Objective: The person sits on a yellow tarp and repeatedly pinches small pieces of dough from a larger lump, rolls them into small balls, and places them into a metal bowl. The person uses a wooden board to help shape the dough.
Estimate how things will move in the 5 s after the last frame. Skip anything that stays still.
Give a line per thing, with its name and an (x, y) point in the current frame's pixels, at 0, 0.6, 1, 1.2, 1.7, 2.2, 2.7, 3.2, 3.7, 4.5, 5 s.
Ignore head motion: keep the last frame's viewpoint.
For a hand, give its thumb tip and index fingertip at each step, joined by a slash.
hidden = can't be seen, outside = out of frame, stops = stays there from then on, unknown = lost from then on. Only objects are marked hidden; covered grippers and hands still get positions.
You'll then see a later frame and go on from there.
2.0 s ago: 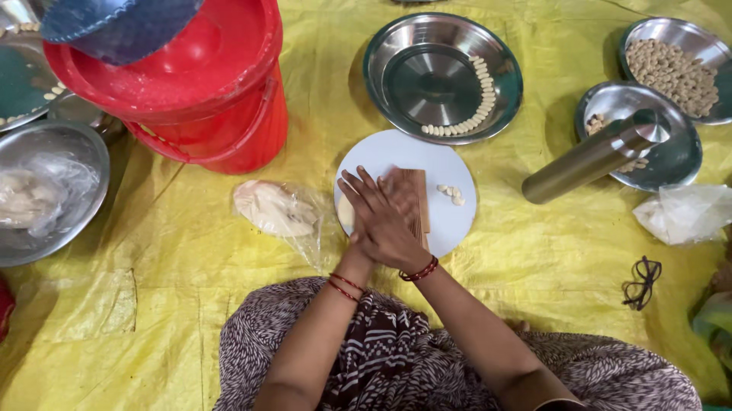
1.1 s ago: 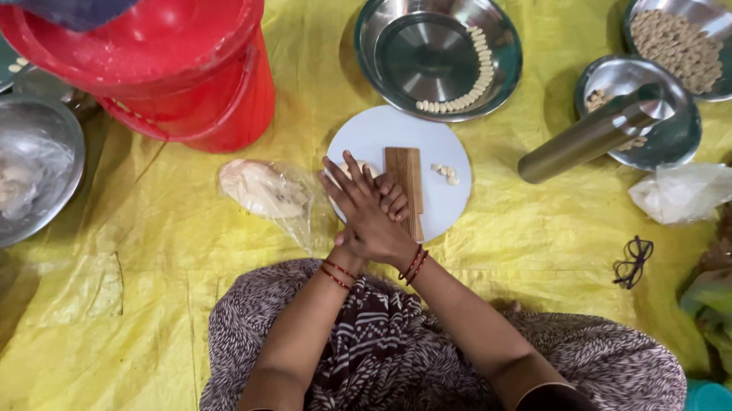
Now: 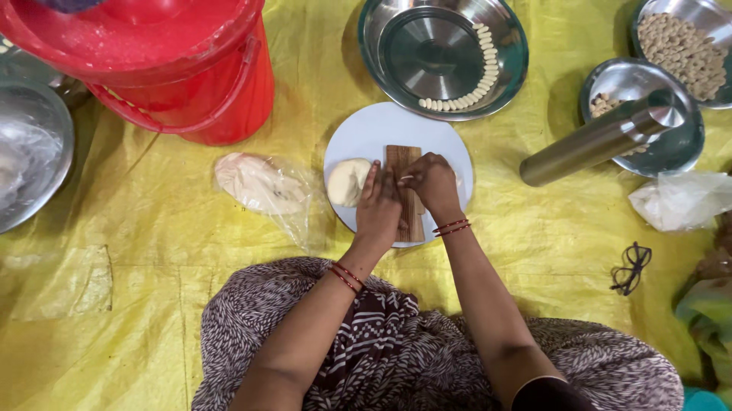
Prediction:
small dough piece: (405, 179) (406, 158) (405, 157) (420, 100) (420, 101) (414, 99) stops
left hand: (399, 217)/(392, 180) (395, 208)/(392, 182) (395, 214)/(388, 198) (397, 218)/(389, 198) (391, 214)/(385, 204) (396, 215)/(387, 196) (393, 210)/(386, 184) (399, 175)/(407, 171) (398, 184)/(409, 157) (368, 170)/(407, 146) (373, 174)/(392, 209)
right hand: (401, 184)/(407, 174) (403, 153)/(414, 142) (408, 159)/(413, 154) (420, 101)/(425, 93) (417, 86)/(408, 84) (414, 84)/(408, 84) (448, 158)/(450, 149) (417, 197)/(424, 191) (372, 221)/(370, 165) (351, 246)/(352, 182) (350, 240)/(352, 198)

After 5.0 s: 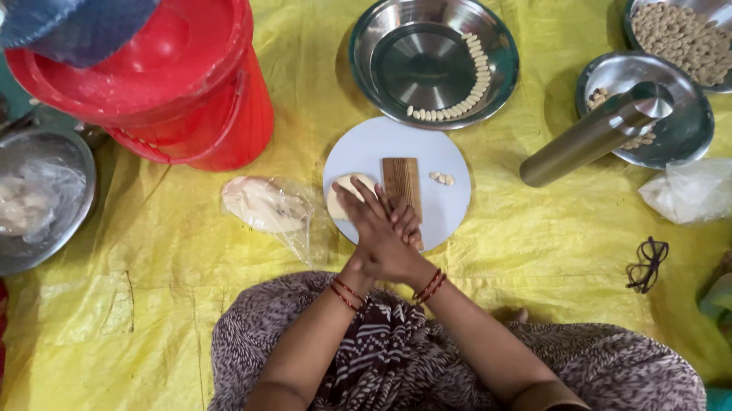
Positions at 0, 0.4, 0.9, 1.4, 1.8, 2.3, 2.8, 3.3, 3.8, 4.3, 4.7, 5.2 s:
small dough piece: hidden (371, 219) (419, 188) (402, 188) (401, 178) (398, 175) (405, 106) (399, 104) (400, 104) stops
left hand: (368, 187)/(389, 220) (331, 173)/(388, 155) (404, 219)/(387, 183) (398, 233)/(388, 196) (393, 223)/(388, 204) (391, 216)/(385, 191) (393, 227)/(385, 196) (392, 225)/(385, 212) (389, 227)/(382, 215) (391, 225)/(383, 213) (391, 227)/(384, 216) (394, 220)/(385, 190)
right hand: (347, 253)/(346, 213) (377, 230)/(372, 206) (415, 189)/(419, 184) (401, 193)/(404, 178) (402, 172)/(406, 161) (398, 179)/(401, 173) (412, 119)/(407, 109) (394, 96)/(391, 92) (395, 99)/(391, 96) (402, 111)/(396, 99) (407, 95)/(394, 101) (438, 126)/(438, 125)

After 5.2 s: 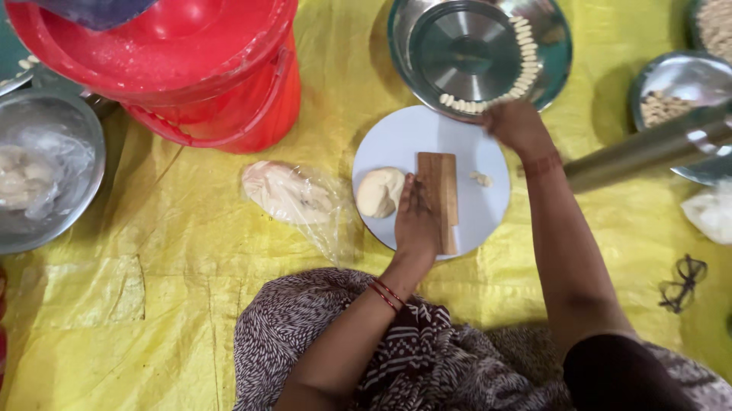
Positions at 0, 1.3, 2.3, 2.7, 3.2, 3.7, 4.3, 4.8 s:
small dough piece: hidden hidden (451, 186) (454, 188) (438, 180) (441, 161) (444, 81) (436, 94)
left hand: (429, 221)/(421, 188) (426, 190)/(448, 169) (306, 166)/(343, 135) (438, 202)/(421, 171) (437, 234)/(429, 189) (438, 233)/(429, 189) (432, 226)/(424, 203) (436, 236)/(425, 218)
right hand: (484, 122)/(484, 121) (410, 232)/(422, 177) (453, 192)/(452, 184) (452, 193)/(458, 183) (437, 186)/(446, 164) (440, 169)/(444, 159) (447, 80)/(444, 72) (435, 86)/(428, 81)

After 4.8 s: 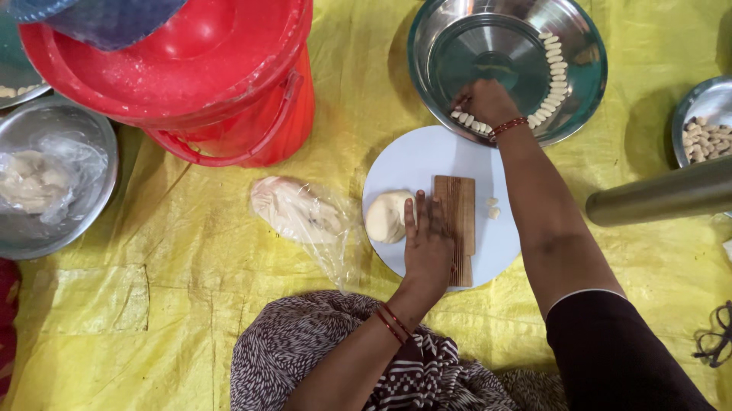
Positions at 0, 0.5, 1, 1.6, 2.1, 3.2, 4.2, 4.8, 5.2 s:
small dough piece: hidden hidden (493, 247) (495, 249) (494, 247) hidden (429, 257) hidden hidden
left hand: (446, 267)/(436, 246) (443, 270)/(434, 230) (319, 343)/(314, 339) unknown
right hand: (454, 106)/(448, 101) (495, 194)/(512, 187) (484, 240)/(501, 235) (489, 250)/(503, 244) (489, 247)/(503, 240) (423, 280)/(437, 226) (610, 280)/(599, 195) (413, 295)/(433, 233) (405, 290)/(433, 225)

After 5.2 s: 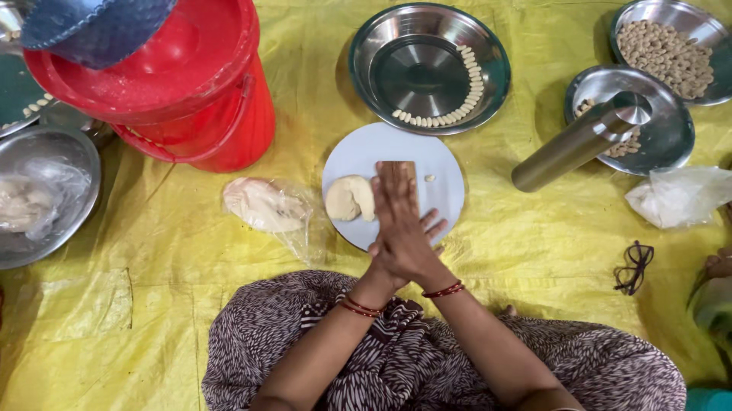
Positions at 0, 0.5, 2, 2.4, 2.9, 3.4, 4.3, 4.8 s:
small dough piece: hidden hidden (405, 187) (402, 179) (401, 171) (397, 97) (390, 109) (390, 109)
small dough piece: (430, 178) (430, 178) (430, 178) (430, 178) (430, 178) (430, 178) (430, 178) (413, 177)
left hand: (374, 215)/(409, 184) (365, 197)/(406, 213) (400, 232)/(387, 190) (390, 218)/(389, 203) (395, 236)/(387, 204) (398, 236)/(387, 209) (398, 238)/(385, 210) (390, 178)/(383, 164)
right hand: (355, 239)/(369, 181) (370, 247)/(362, 184) (401, 193)/(400, 185) (399, 182)/(400, 162) (401, 176)/(399, 166) (398, 96)/(395, 90) (399, 96)/(389, 98) (410, 187)/(409, 179)

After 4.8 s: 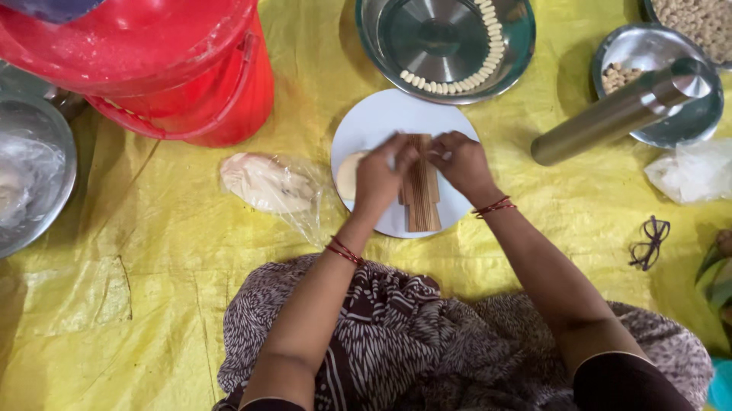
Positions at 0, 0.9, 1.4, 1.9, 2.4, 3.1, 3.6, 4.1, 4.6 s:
small dough piece: (432, 152) hidden hidden (380, 189) (421, 153) (417, 162) (415, 145) (410, 57) (398, 68)
left hand: (410, 154)/(400, 138) (366, 150)/(403, 131) (371, 150)/(396, 178) (334, 134)/(397, 117) (410, 167)/(391, 145) (415, 208)/(410, 197) (414, 210)/(409, 205) stops
right hand: (429, 162)/(428, 154) (341, 195)/(348, 126) (340, 217)/(343, 145) (392, 181)/(383, 158) (417, 157)/(419, 149) (413, 159)/(418, 141) (417, 143)/(418, 137) (409, 57)/(407, 52) (398, 59)/(388, 63)

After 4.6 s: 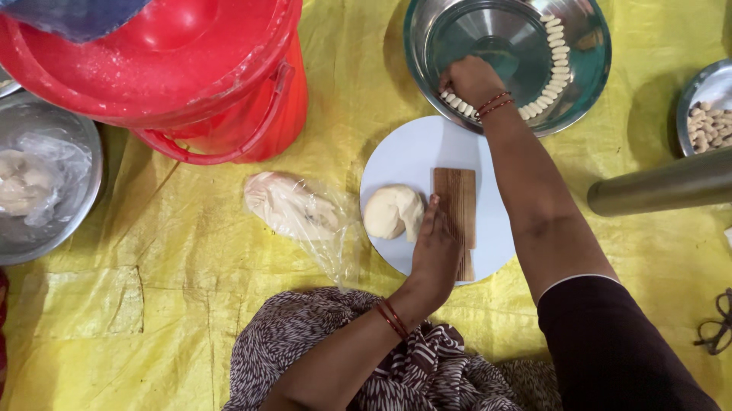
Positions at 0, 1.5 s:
left hand: (446, 255)/(434, 248) (429, 210)/(438, 185)
right hand: (445, 83)/(434, 87) (429, 231)/(430, 214)

